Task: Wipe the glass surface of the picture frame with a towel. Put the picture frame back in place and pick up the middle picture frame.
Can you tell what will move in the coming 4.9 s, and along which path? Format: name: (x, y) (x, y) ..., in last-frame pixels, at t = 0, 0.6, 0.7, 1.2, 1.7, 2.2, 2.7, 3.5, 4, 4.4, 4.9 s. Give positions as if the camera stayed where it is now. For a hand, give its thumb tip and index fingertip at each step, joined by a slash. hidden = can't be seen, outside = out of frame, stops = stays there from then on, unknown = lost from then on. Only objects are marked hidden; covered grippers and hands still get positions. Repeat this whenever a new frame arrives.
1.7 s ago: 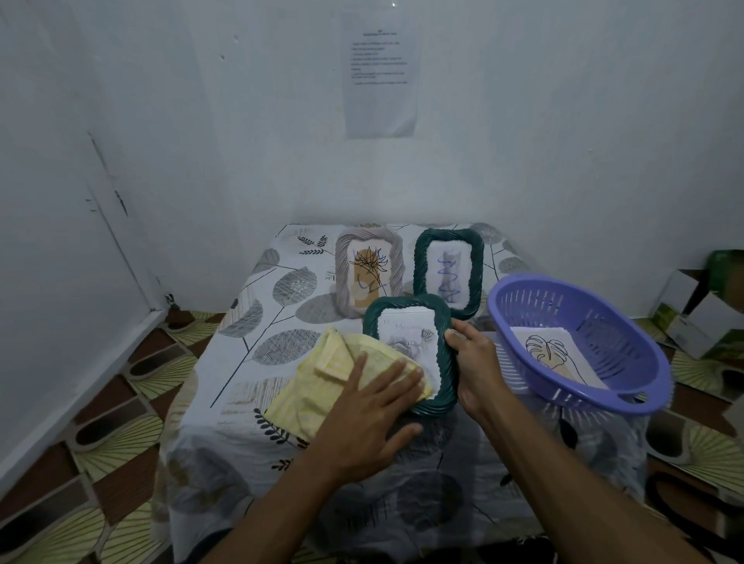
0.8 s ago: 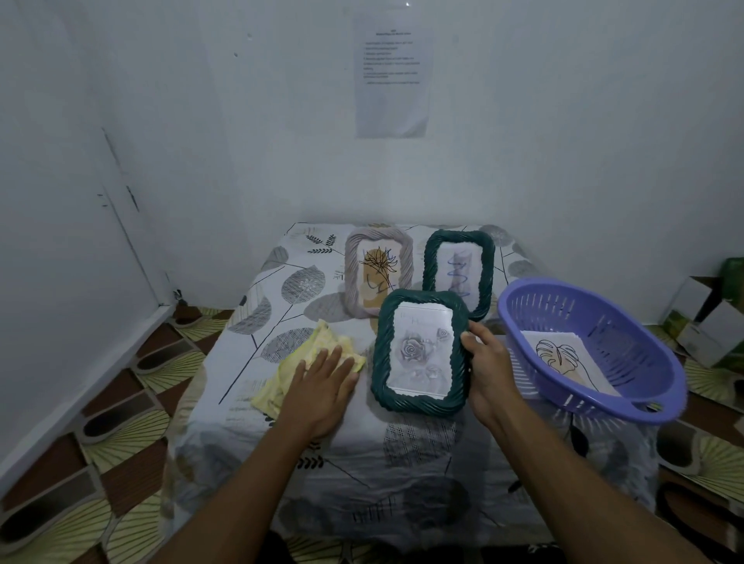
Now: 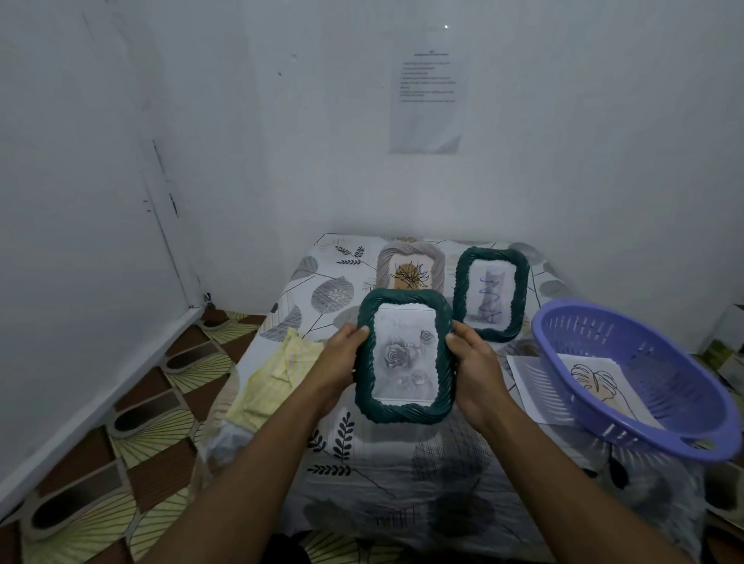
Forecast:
green picture frame with rose drawing: (405, 356) (360, 332) (354, 321) (337, 289) stops
grey picture frame: (410, 273) (410, 273) (410, 273) (410, 273) (410, 273) (410, 273) (410, 273) (406, 284) (420, 301) (434, 319) (459, 339)
paper with flower drawing: (410, 274) (410, 274) (410, 274) (410, 274) (410, 274) (410, 274) (410, 274) (406, 285) (420, 302) (435, 320) hidden
left hand: (368, 327)/(378, 335) (330, 311)/(341, 315) (324, 301)/(336, 305) (312, 271)/(321, 280) (314, 267)/(323, 273) (319, 276)/(306, 270) (386, 368)/(377, 343) (389, 368)/(375, 341) (384, 333)/(377, 316) (408, 322)/(408, 326) (450, 326)/(438, 319)
right hand: (444, 339)/(437, 323) (419, 365)/(414, 358) (416, 368)/(414, 361) (415, 368)/(415, 354) (415, 368)/(414, 354) (414, 367)/(414, 353) (418, 367)/(420, 354) (436, 262)/(441, 250) (458, 277)/(456, 267) (469, 294)/(480, 275) (477, 305)/(479, 285)

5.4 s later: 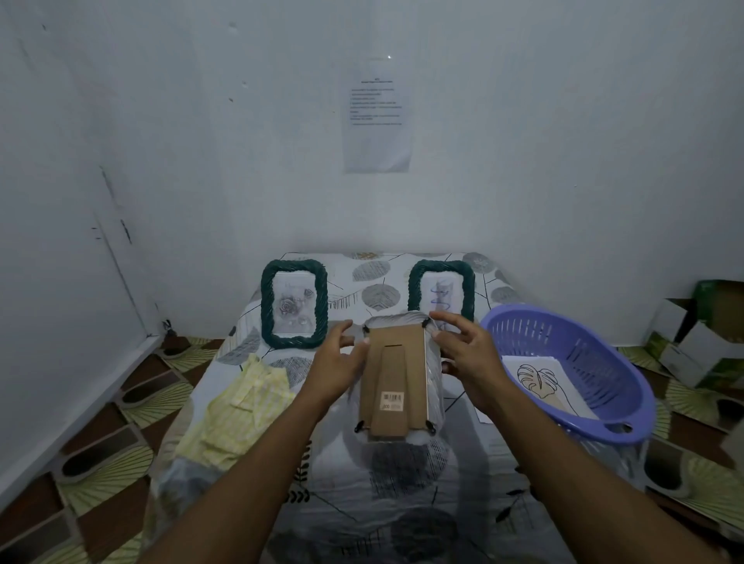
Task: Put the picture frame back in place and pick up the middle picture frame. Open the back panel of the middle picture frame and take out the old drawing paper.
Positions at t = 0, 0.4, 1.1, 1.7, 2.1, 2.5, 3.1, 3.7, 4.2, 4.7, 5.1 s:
grey picture frame: (398, 378) (390, 397) (388, 401) (401, 367) (395, 361) (392, 356) (405, 375) (426, 393) stops
brown cardboard back panel: (395, 379) (388, 401) (387, 402) (400, 368) (395, 360) (391, 357) (404, 374) (424, 394) stops
left hand: (365, 336)/(354, 320) (355, 339)/(355, 336) (348, 345)/(353, 336) (372, 376)/(363, 348) (371, 386)/(357, 344) (367, 383)/(351, 345) (367, 369)/(366, 361) (400, 410)/(387, 383) (396, 397)/(383, 379) (425, 384)/(410, 373) (429, 381)/(416, 370)
right hand: (432, 334)/(427, 316) (416, 342)/(422, 336) (429, 350)/(424, 336) (446, 353)/(442, 344) (422, 377)/(431, 342) (422, 397)/(431, 355) (455, 392)/(445, 373) (472, 399)/(462, 396) (471, 394)/(465, 392) (465, 387)/(456, 376) (463, 386)/(455, 377)

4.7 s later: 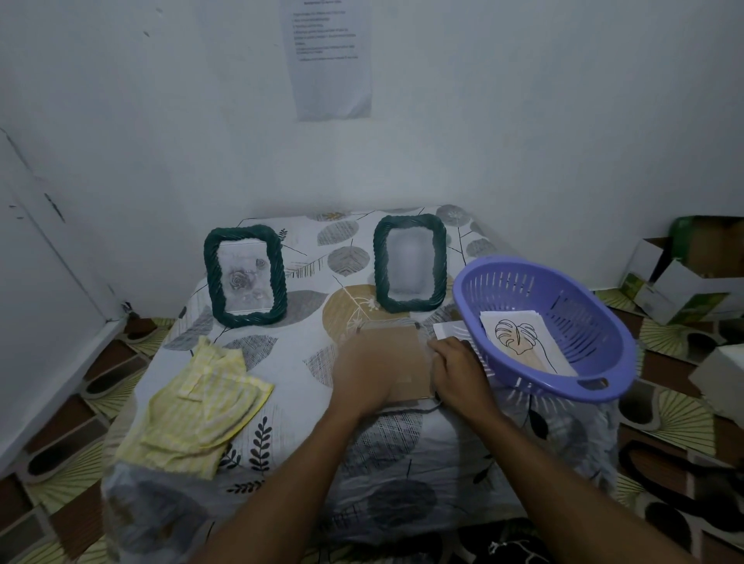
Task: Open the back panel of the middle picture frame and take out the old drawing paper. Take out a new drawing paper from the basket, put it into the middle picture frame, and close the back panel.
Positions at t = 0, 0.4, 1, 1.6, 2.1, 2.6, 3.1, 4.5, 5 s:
grey picture frame: (398, 365) (395, 366) (395, 373) (376, 368) stops
brown cardboard back panel: (396, 363) (394, 362) (393, 353) (302, 368) (299, 365) (286, 369) stops
paper with flower drawing: hidden hidden hidden (373, 365) (373, 365) (373, 365) (372, 362) (476, 351) (469, 363)
left hand: (394, 354)/(378, 342) (397, 352)/(385, 339) (373, 342)/(364, 316) (275, 363)/(274, 349) (306, 376)/(298, 360) (364, 364)/(345, 351) (355, 363)/(351, 347) (450, 351)/(451, 344) (441, 321)/(445, 331)
right hand: (438, 353)/(429, 341) (436, 352)/(428, 342) (430, 353)/(424, 346) (421, 358)/(415, 346) (405, 356)/(401, 351) (409, 356)/(407, 344) (416, 354)/(416, 339) (476, 313)/(477, 312) (491, 302)/(489, 313)

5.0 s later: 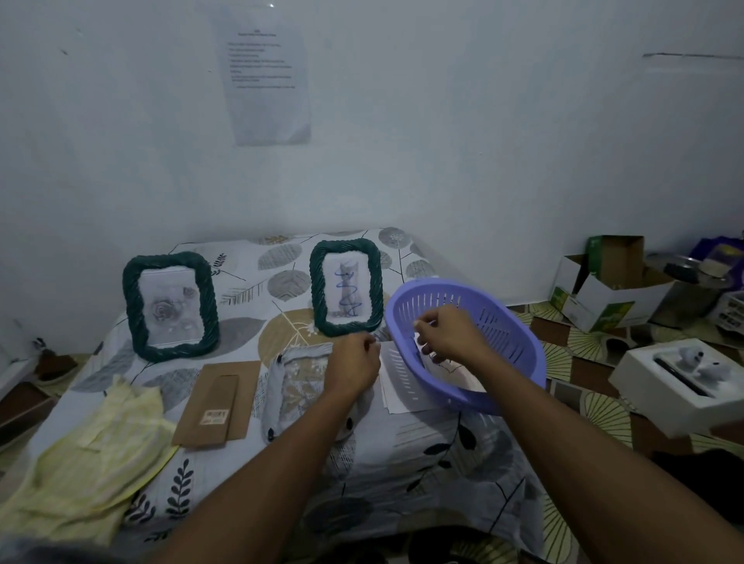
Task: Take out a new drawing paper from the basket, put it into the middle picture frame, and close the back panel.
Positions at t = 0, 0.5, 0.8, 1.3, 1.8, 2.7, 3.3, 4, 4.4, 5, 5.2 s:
brown cardboard back panel: (219, 402) (219, 402) (219, 402) (219, 402) (219, 402) (219, 402) (219, 402) (230, 399) (257, 364) (312, 377) (312, 384)
paper with leaf drawing: (451, 370) (429, 345) (437, 356) (437, 331) (317, 352) (307, 393) (310, 391) (313, 391) (313, 391) hidden hidden
left hand: (374, 343)/(379, 353) (407, 337)/(391, 311) (408, 336)/(389, 311) (386, 313)/(379, 306) (289, 340)/(281, 320) (288, 391)/(284, 367) (286, 393)/(285, 369) (229, 397)/(204, 390) (265, 356)/(242, 360) (286, 378)/(281, 357) (288, 386)/(280, 364)
right hand: (419, 323)/(419, 333) (421, 361)/(441, 355) (437, 346)/(443, 351) (434, 295)/(439, 309) (345, 325)/(347, 322) (330, 386)/(336, 377) (334, 380)/(338, 364) (335, 379)/(337, 366) (333, 356)/(332, 350) (341, 362)/(337, 343) (339, 368)/(337, 349)

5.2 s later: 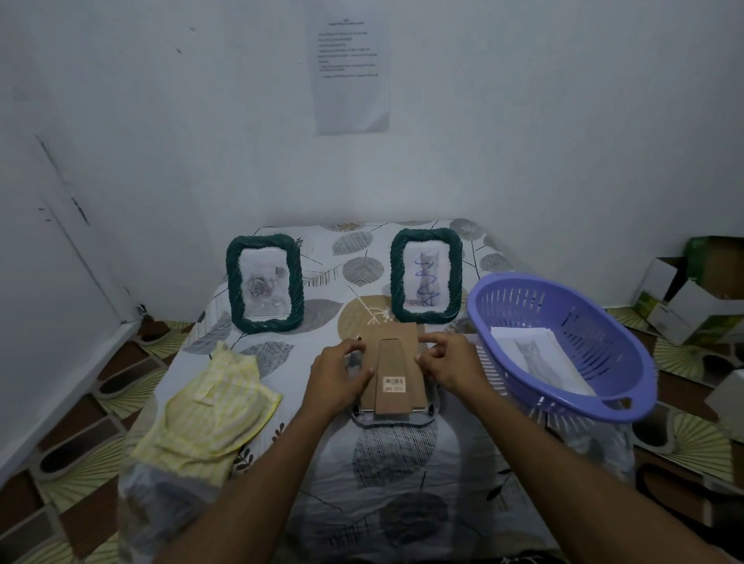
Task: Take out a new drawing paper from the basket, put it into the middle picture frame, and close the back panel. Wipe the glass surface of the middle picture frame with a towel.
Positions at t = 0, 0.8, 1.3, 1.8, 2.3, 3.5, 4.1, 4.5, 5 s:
yellow checked towel: (209, 413) (209, 413) (209, 413) (209, 413) (209, 413) (209, 413) (209, 413) (209, 413) (194, 409)
grey picture frame: (393, 381) (393, 381) (393, 381) (393, 381) (392, 382) (391, 381) (391, 345) (368, 363) (370, 394)
brown cardboard back panel: (392, 367) (391, 376) (392, 377) (392, 377) (392, 378) (392, 375) (386, 338) hidden hidden
paper with leaf drawing: hidden hidden hidden hidden hidden hidden hidden (370, 355) (372, 386)
left hand: (373, 367)/(365, 345) (373, 376)/(368, 364) (374, 373)/(364, 364) (374, 373)/(366, 366) (372, 416)/(356, 404) (371, 397)/(360, 386) (410, 345)/(381, 329) (332, 351)/(366, 344) (273, 403)/(253, 391)
right hand: (421, 355)/(418, 336) (414, 365)/(409, 359) (418, 358)/(418, 338) (419, 357)/(417, 337) (440, 405)/(438, 395) (436, 402)/(430, 387) (438, 337)/(428, 324) (408, 344)/(397, 336) (408, 361)/(400, 354)

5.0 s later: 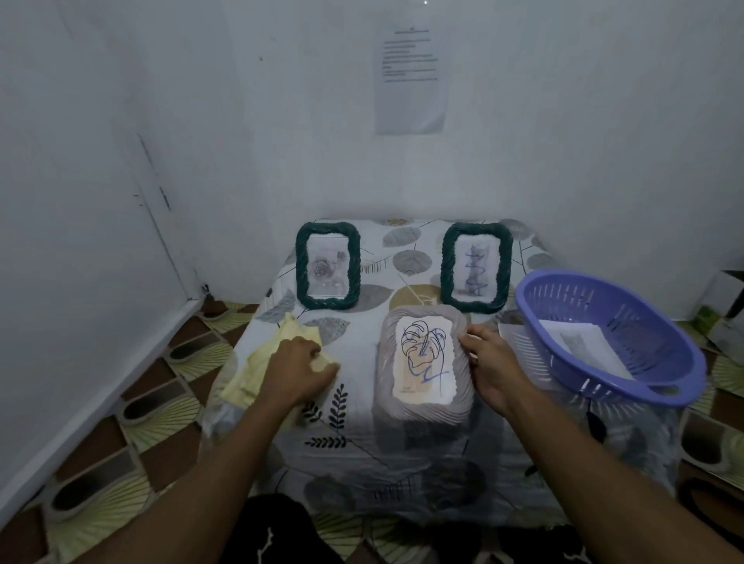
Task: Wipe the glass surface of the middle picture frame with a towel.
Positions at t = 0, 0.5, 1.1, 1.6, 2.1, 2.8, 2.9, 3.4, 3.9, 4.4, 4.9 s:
yellow checked towel: (270, 364) (275, 368) (348, 380) (362, 356) (365, 355) (367, 370) (366, 382) (363, 384) (359, 370) (355, 378) (358, 384)
grey picture frame: (423, 364) (412, 366) (429, 353) (419, 359) (422, 360) (428, 354) (432, 356) (432, 352) (427, 357) (434, 347) (439, 346)
paper with leaf drawing: (423, 359) (412, 362) (431, 341) (427, 360) (431, 362) (429, 343) (431, 344) (431, 344) (431, 352) (435, 342) (439, 341)
left hand: (337, 365)/(317, 355) (339, 330)/(343, 322) (438, 395)/(432, 355) (428, 363)/(431, 330) (426, 359)/(429, 327) (427, 381)/(429, 353) (431, 405)/(435, 377) (435, 412)/(431, 384) (436, 356)/(415, 321) (415, 391)/(407, 364) (416, 377)/(405, 336)
right hand: (458, 339)/(451, 333) (444, 338)/(438, 331) (464, 326)/(454, 315) (450, 330)/(437, 314) (455, 329)/(442, 314) (464, 329)/(453, 314) (469, 330)/(458, 316) (470, 327)/(460, 313) (462, 331)/(448, 316) (475, 329)/(467, 315) (478, 324)/(469, 310)

